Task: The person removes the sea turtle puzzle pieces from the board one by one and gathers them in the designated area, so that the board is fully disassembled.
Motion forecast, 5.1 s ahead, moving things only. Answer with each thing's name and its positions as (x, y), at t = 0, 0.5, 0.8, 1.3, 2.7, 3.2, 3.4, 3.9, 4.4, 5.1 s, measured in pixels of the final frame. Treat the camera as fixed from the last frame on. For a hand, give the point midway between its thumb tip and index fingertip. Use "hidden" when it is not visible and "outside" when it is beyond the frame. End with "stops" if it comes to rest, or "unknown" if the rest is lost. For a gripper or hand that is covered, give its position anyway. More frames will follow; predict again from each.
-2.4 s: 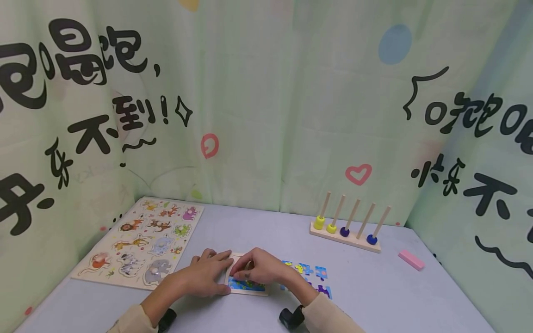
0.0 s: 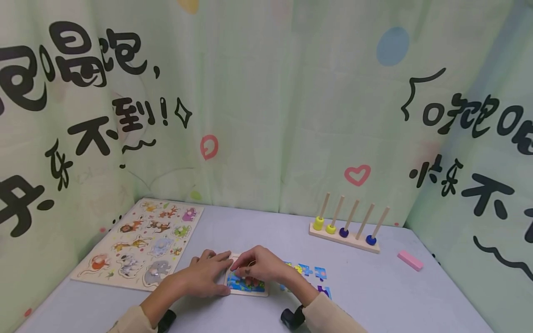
blue corner puzzle piece: (234, 279) (248, 279) (261, 283) (278, 294) (287, 304) stops
right hand: (243, 270) (256, 267) (269, 272) (285, 281) (293, 292) (293, 292) (295, 294) (296, 297) (296, 296) (280, 281)

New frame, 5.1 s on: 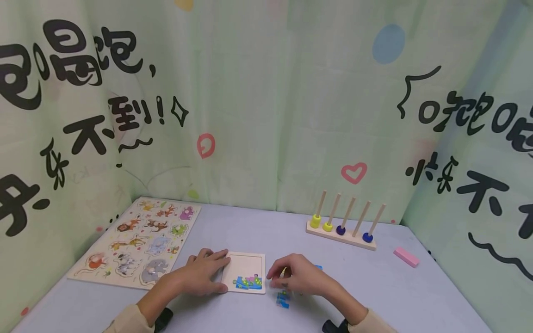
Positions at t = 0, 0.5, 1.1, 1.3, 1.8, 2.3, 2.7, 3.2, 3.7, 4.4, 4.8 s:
blue and green edge puzzle piece: (243, 283) (243, 283) (242, 282) (241, 282) (241, 282) (241, 282) (242, 283) (249, 283) (271, 286) (299, 299) (303, 303)
right hand: (276, 279) (252, 279) (247, 280) (247, 280) (247, 278) (248, 277) (249, 276) (255, 272) (276, 275) (302, 287) (305, 292)

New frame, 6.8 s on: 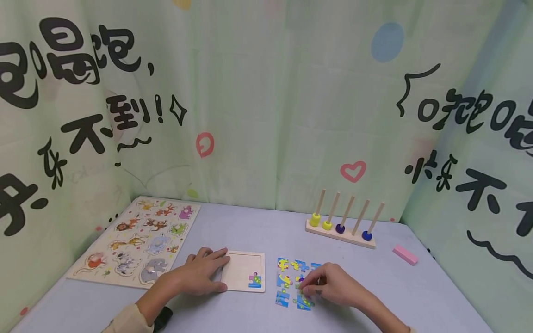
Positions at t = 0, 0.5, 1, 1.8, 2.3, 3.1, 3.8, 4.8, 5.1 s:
right hand: (309, 288) (298, 272) (270, 269) (258, 269) (258, 272) (258, 275) (263, 275) stops

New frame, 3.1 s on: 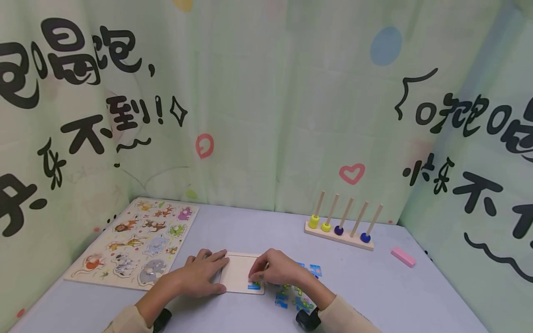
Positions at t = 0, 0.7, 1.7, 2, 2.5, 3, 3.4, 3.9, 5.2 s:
pink, green and blue corner puzzle piece: (255, 283) (254, 282) (255, 282) (255, 282) (261, 284) (277, 294) (299, 299) (320, 306) (324, 307)
right hand: (257, 276) (262, 277) (262, 277) (262, 275) (269, 274) (284, 284) (305, 290) (325, 295) (327, 302)

